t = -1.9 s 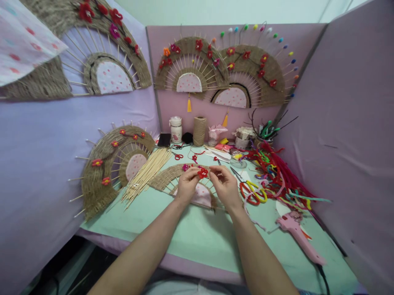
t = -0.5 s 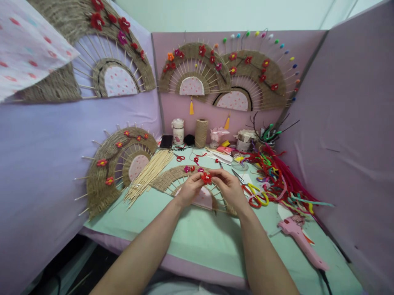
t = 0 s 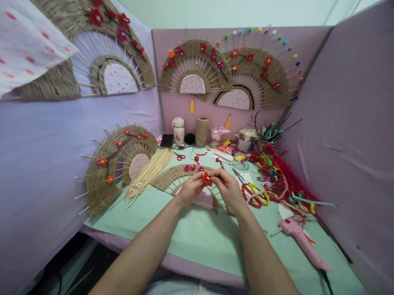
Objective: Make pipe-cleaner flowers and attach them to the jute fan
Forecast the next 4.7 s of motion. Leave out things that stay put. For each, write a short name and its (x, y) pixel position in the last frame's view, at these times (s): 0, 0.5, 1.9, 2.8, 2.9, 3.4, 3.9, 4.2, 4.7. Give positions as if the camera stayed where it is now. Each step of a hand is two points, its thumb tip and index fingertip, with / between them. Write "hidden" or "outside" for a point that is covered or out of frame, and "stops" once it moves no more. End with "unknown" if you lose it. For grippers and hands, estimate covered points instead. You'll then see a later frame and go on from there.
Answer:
red pipe-cleaner flower: (206, 179) (209, 186) (209, 193) (206, 175) (206, 175) (206, 179) (201, 172) stops
left hand: (206, 178)/(207, 179) (209, 185)/(211, 185) (210, 193)/(215, 192) (206, 177)/(209, 177) (206, 177)/(209, 176) (205, 180)/(209, 179) (202, 172)/(204, 172) stops
right hand: (213, 177)/(209, 177) (212, 180)/(208, 181) (209, 184)/(211, 190) (210, 176)/(209, 174) (210, 176)/(209, 173) (209, 179)/(206, 179) (210, 175)/(209, 172) (209, 176)/(208, 174) (205, 176)/(205, 181)

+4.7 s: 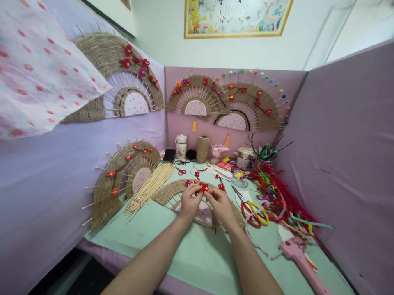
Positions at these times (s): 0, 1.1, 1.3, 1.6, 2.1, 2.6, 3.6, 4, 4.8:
red pipe-cleaner flower: (204, 188) (203, 188) (203, 189) (204, 189) (212, 198) (213, 200) (202, 187) stops
left hand: (203, 190)/(205, 190) (206, 189)/(206, 189) (207, 190)/(207, 190) (207, 190)/(208, 191) (211, 201)/(212, 198) (213, 206)/(212, 205) (205, 190)/(206, 188) stops
right hand: (206, 191)/(205, 197) (209, 191)/(208, 186) (209, 192)/(208, 184) (209, 192)/(207, 185) (203, 202)/(200, 189) (203, 203)/(209, 204) (209, 192)/(207, 191) stops

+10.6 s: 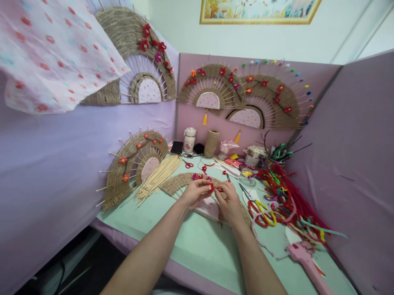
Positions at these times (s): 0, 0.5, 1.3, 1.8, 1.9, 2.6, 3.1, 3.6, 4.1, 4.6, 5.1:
left hand: (213, 187)/(211, 184) (213, 186)/(210, 178) (214, 185)/(214, 184) (216, 191)/(215, 180) (216, 193)/(216, 182) (214, 185)/(205, 172) (213, 185)/(206, 172) (213, 185)/(209, 173) (215, 188)/(212, 175) (209, 182)/(206, 173) (214, 186)/(208, 174)
right hand: (215, 189)/(213, 190) (216, 189)/(214, 187) (222, 187)/(221, 183) (224, 187)/(221, 186) (223, 189)/(220, 188) (222, 187)/(219, 186) (222, 186)/(219, 186) (215, 188)/(215, 188) (218, 187)/(217, 190) (225, 185)/(222, 183) (219, 188)/(218, 189)

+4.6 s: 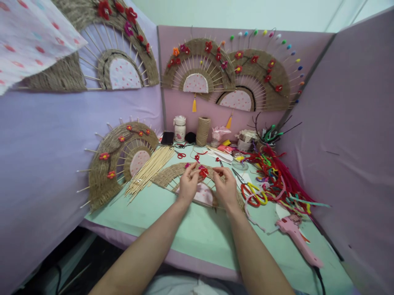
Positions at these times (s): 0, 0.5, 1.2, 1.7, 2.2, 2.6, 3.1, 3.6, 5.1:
left hand: (200, 171)/(197, 162) (205, 174)/(199, 163) (208, 177)/(203, 165) (205, 172)/(199, 163) (208, 175)/(202, 164) (207, 176)/(204, 165) (206, 176)/(204, 165) (208, 174)/(203, 166) (203, 173)/(202, 164)
right hand: (215, 173)/(213, 171) (210, 175)/(209, 177) (209, 175)/(207, 176) (213, 173)/(212, 175) (211, 175)/(209, 178) (211, 176)/(208, 178) (211, 177)/(210, 180) (211, 178)/(212, 182) (213, 173)/(212, 173)

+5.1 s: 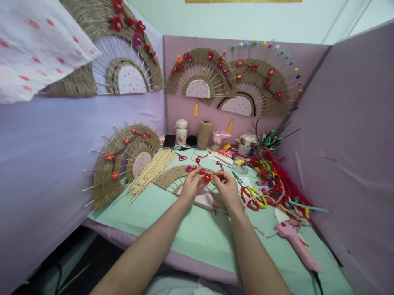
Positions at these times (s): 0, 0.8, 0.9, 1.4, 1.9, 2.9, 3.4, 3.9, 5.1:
red pipe-cleaner flower: (207, 178) (206, 178) (208, 179) (204, 174) (207, 173) (179, 172) (167, 171) (166, 170) (187, 181)
small red-handled scissors: (182, 157) (182, 157) (182, 157) (182, 157) (182, 157) (182, 157) (178, 158) hidden (197, 198)
left hand: (204, 176)/(203, 167) (203, 176)/(203, 167) (205, 177)/(204, 168) (205, 178)/(204, 167) (208, 178)/(207, 174) (177, 169)/(180, 166) (165, 171)/(165, 166) (164, 171)/(164, 166) (186, 180)/(184, 167)
right hand: (214, 176)/(213, 176) (210, 177)/(214, 173) (214, 174)/(216, 172) (215, 176)/(212, 171) (211, 176)/(209, 175) (207, 181)/(207, 175) (174, 150)/(176, 149) unknown

